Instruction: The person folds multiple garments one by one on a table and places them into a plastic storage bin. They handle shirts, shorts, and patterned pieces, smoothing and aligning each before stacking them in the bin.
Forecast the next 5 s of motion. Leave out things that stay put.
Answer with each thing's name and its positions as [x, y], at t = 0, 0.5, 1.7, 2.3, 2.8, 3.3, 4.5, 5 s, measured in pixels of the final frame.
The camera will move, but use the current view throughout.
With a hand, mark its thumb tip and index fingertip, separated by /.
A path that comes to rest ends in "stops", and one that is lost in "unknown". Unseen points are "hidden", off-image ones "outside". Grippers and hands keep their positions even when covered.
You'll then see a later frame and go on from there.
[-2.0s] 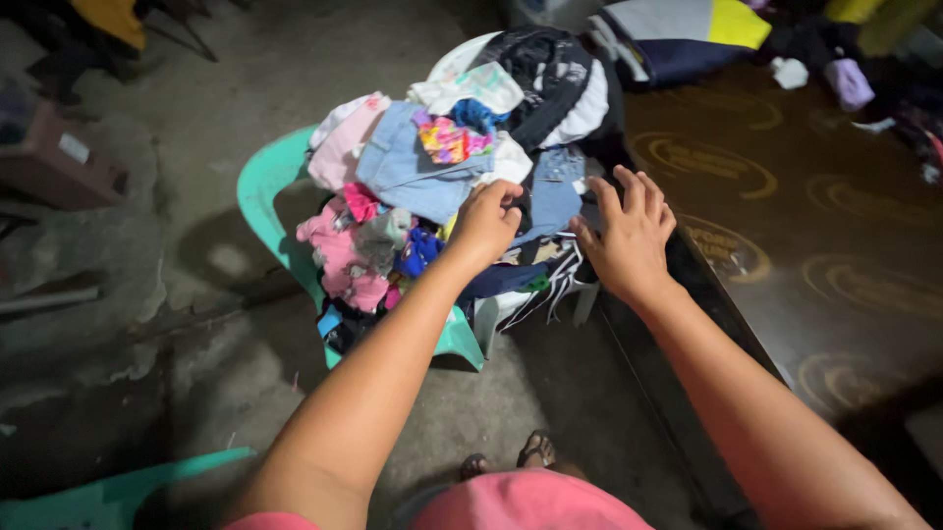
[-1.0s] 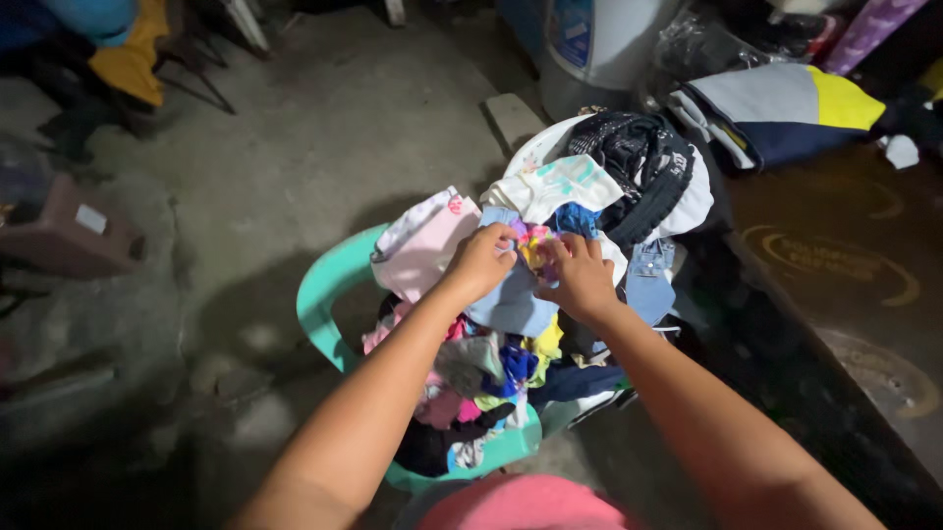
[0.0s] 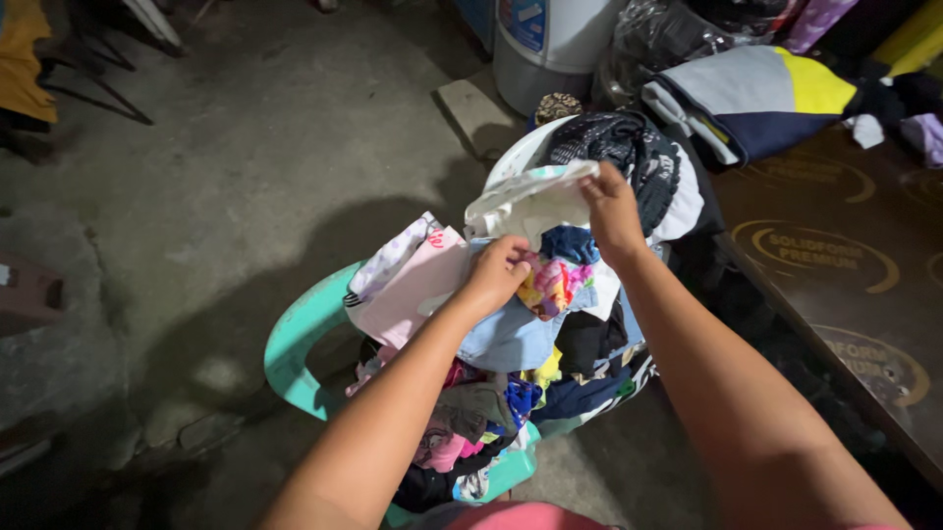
white T-shirt with teal lettering: [533, 202] [645, 203] [831, 273] outside outside outside outside outside
left hand: [527, 264]/[525, 240] [586, 193]/[595, 152] [800, 227]/[789, 157] outside outside outside outside [942, 327]/[936, 324]
right hand: [581, 176]/[572, 173] [698, 166]/[690, 153] [891, 210]/[901, 207] outside outside outside outside outside

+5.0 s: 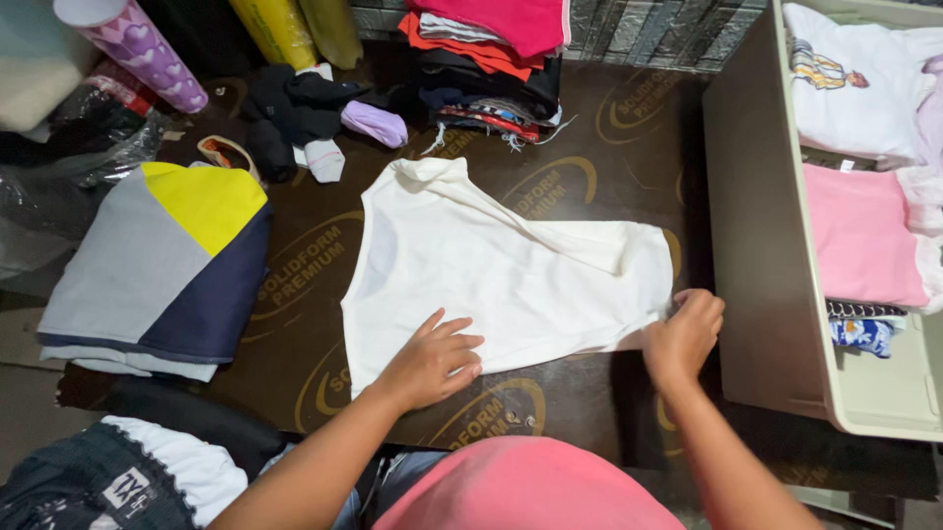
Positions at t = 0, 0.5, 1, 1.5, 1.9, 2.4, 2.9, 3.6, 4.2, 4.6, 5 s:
white T-shirt with teal lettering: [494, 280] [494, 300] [490, 308] [500, 259] [497, 270] [504, 249] [495, 283] [498, 286] [503, 272] [498, 270] [499, 265]
left hand: [475, 363]/[474, 355] [450, 340]/[449, 300] [416, 202]/[397, 156] [402, 141]/[381, 119] [443, 185]/[429, 152] [459, 273]/[448, 235] [465, 398]/[462, 364] [394, 385]/[409, 373] [359, 330]/[356, 316] [352, 354]/[354, 336] [352, 291]/[350, 287]
right hand: [668, 322]/[683, 299] [601, 323]/[610, 325] [619, 299]/[623, 290] [637, 169]/[650, 154] [566, 223]/[583, 195] [589, 280]/[587, 270] [588, 393]/[587, 366] [612, 396]/[602, 365] [636, 365]/[640, 332] [626, 356]/[626, 341] [641, 331]/[647, 330]

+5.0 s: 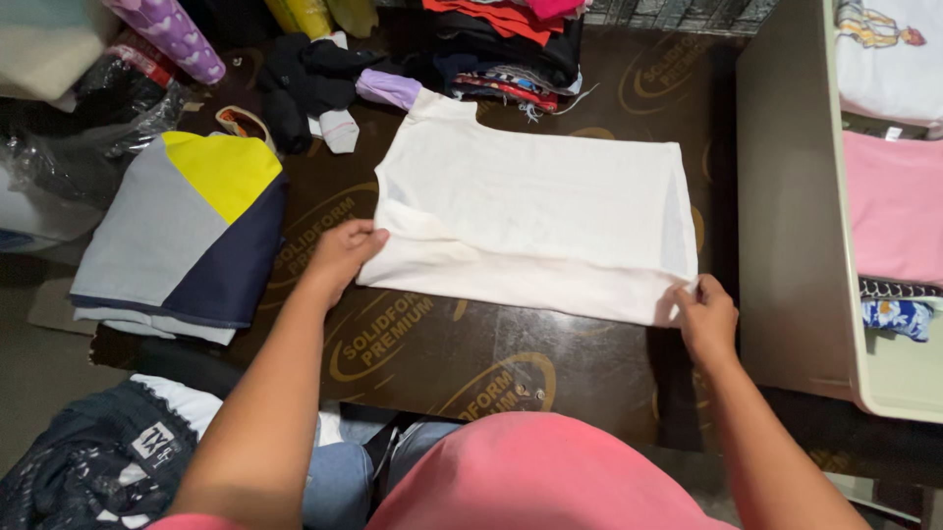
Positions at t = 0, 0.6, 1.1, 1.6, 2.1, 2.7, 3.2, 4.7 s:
white T-shirt with teal lettering: [530, 218] [530, 220] [523, 244] [521, 237] [521, 233] [515, 262] [522, 262] [519, 242]
left hand: [383, 241]/[380, 239] [382, 250]/[374, 249] [373, 273]/[368, 248] [425, 223]/[401, 191] [415, 123]/[390, 100] [376, 217]/[381, 200] [389, 193]/[372, 189] [475, 243]/[466, 204]
right hand: [678, 289]/[683, 289] [672, 273]/[694, 261] [662, 290]/[682, 273] [616, 261]/[630, 227] [641, 168]/[665, 141] [664, 241]/[672, 220] [664, 240]/[670, 238] [651, 253]/[676, 253]

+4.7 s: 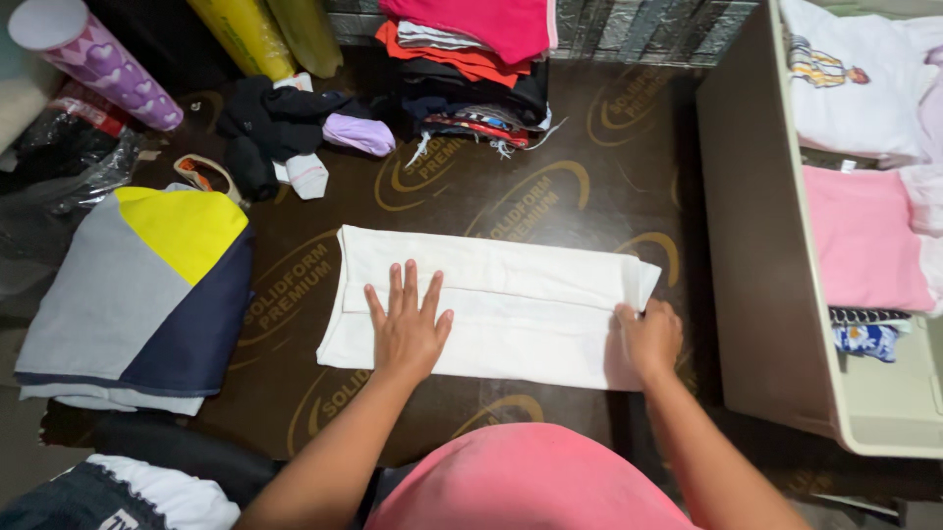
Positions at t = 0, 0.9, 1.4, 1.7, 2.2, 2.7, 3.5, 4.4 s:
white T-shirt with teal lettering: [494, 306] [505, 316] [495, 314] [495, 316] [490, 306] [511, 288] [657, 212] [856, 255]
left hand: [449, 314]/[437, 274] [493, 312]/[484, 283] [437, 303]/[436, 274] [447, 303]/[442, 270] [504, 278]/[515, 270] [429, 287]/[434, 279] [601, 191]/[624, 134] [833, 229]/[842, 188]
right hand: [624, 308]/[648, 305] [553, 313]/[542, 299] [586, 313]/[586, 309] [554, 331]/[569, 331] [539, 316]/[524, 297] [617, 272]/[622, 275] [754, 223]/[756, 181] outside

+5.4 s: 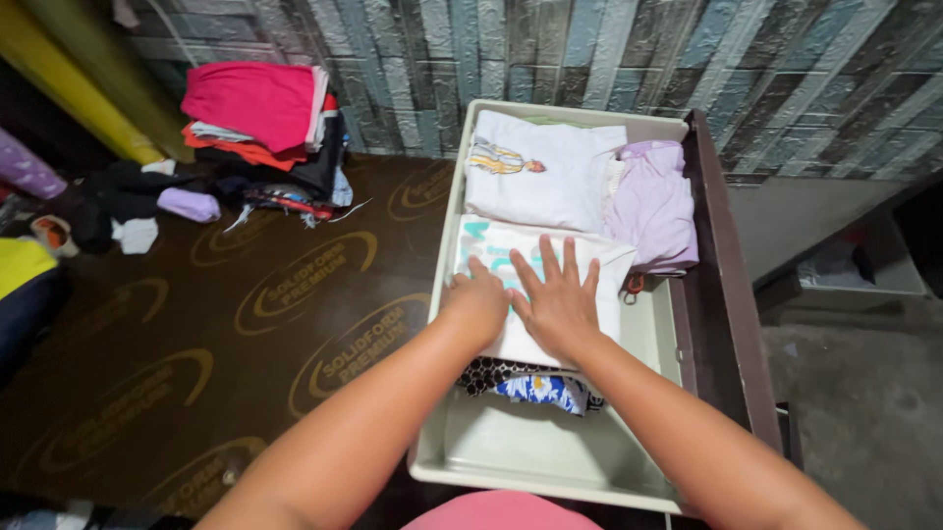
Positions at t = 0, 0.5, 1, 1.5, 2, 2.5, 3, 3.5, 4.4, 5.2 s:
white T-shirt with teal lettering: [542, 291] [522, 290] stops
light blue denim shorts: hidden hidden outside outside outside outside outside outside [120, 439] [64, 352]
purple and pink floral garment: hidden hidden outside outside outside outside outside outside [181, 382] [199, 339]
blue Batman-print garment: hidden hidden outside outside outside outside outside outside [170, 362] [230, 309]
left hand: [495, 304]/[484, 279] [429, 323]/[425, 281] outside outside outside outside outside outside [56, 436]/[36, 406] [181, 382]/[176, 336]
right hand: [509, 293]/[512, 251] [431, 315]/[428, 263] outside outside outside outside outside outside [169, 392]/[177, 380] [239, 354]/[246, 308]

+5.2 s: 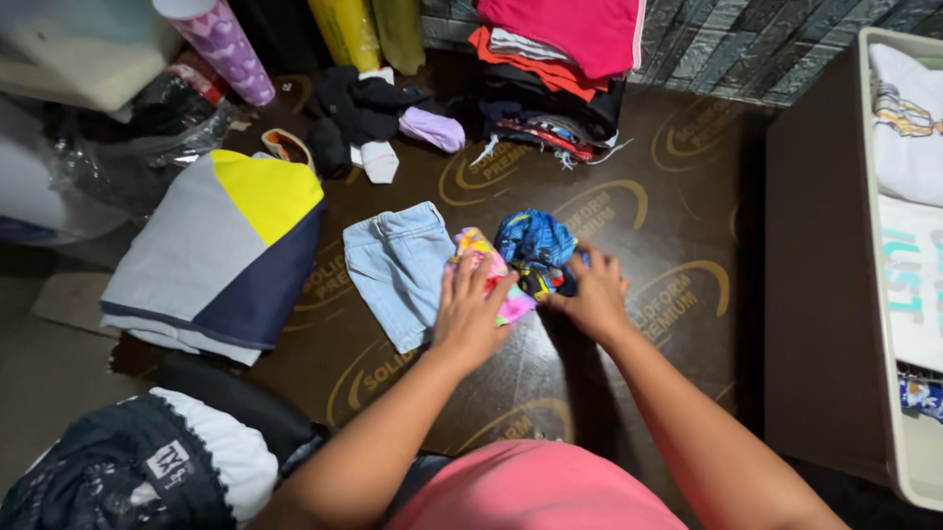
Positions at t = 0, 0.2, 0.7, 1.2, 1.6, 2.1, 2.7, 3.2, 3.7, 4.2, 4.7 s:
light blue denim shorts: [401, 269] [378, 262] [398, 263] stops
purple and pink floral garment: [489, 274] [457, 263] [540, 280] [493, 247] [410, 107] stops
blue Batman-print garment: [536, 250] [552, 252] [597, 250] [597, 250] [597, 250] [585, 245] [629, 298] [621, 302] [623, 319] [640, 307] [614, 297]
left hand: [510, 325]/[514, 276] [465, 304]/[478, 258] [518, 238]/[524, 254] [471, 245]/[454, 193] [377, 104]/[337, 67] [523, 199]/[519, 177] [569, 273]/[552, 264] [552, 301]/[549, 276] [552, 259]/[551, 252] [594, 349]/[628, 309] [517, 270]/[524, 270]
right hand: [549, 303]/[562, 255] [576, 291]/[582, 272] [613, 269]/[621, 248] [509, 231]/[506, 197] [463, 106]/[466, 62] [581, 229]/[585, 206] [676, 301]/[667, 277] [616, 366]/[629, 323] [690, 294]/[687, 283] [660, 321]/[651, 298] [676, 323]/[685, 306]

